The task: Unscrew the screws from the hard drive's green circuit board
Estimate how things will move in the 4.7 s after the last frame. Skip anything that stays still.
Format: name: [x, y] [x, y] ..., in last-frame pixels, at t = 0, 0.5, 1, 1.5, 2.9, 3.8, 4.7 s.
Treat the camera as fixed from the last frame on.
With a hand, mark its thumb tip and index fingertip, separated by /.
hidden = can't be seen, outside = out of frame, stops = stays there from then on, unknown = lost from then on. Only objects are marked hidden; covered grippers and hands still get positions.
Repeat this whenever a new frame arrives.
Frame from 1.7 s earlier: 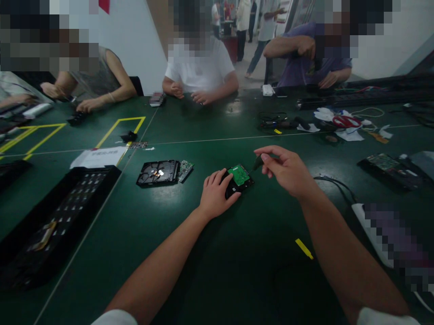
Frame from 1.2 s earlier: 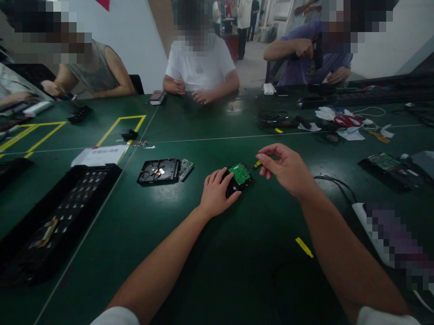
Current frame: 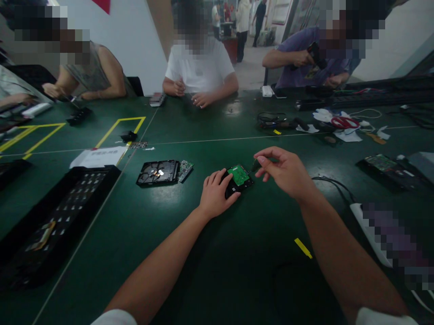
yellow and black screwdriver: [256, 165] [253, 164] [261, 162] [261, 162] [260, 163] [254, 176] [260, 199]
hard drive with green circuit board: [237, 181] [237, 181] [238, 180] [237, 180] [237, 181] [236, 194] [242, 217]
left hand: [238, 193]/[234, 174] [238, 192]/[234, 174] [238, 193]/[234, 174] [238, 192]/[234, 174] [238, 193]/[234, 174] [237, 207]/[232, 186] [242, 239]/[239, 208]
right hand: [255, 156]/[255, 157] [254, 160]/[253, 160] [260, 157]/[261, 155] [261, 157]/[262, 155] [260, 159]/[260, 154] [255, 172]/[248, 164] [264, 206]/[261, 189]

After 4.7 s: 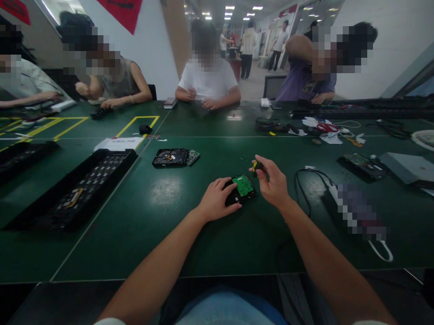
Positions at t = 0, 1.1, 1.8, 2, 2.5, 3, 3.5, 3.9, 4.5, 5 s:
yellow and black screwdriver: [254, 165] [262, 165] [264, 166] stops
right hand: [257, 171]/[255, 157] [261, 170]/[262, 154] [258, 171]/[265, 156] [262, 170]/[269, 154] [262, 170]/[268, 155] [262, 170]/[269, 156] [258, 170]/[270, 159] [260, 170]/[269, 155] stops

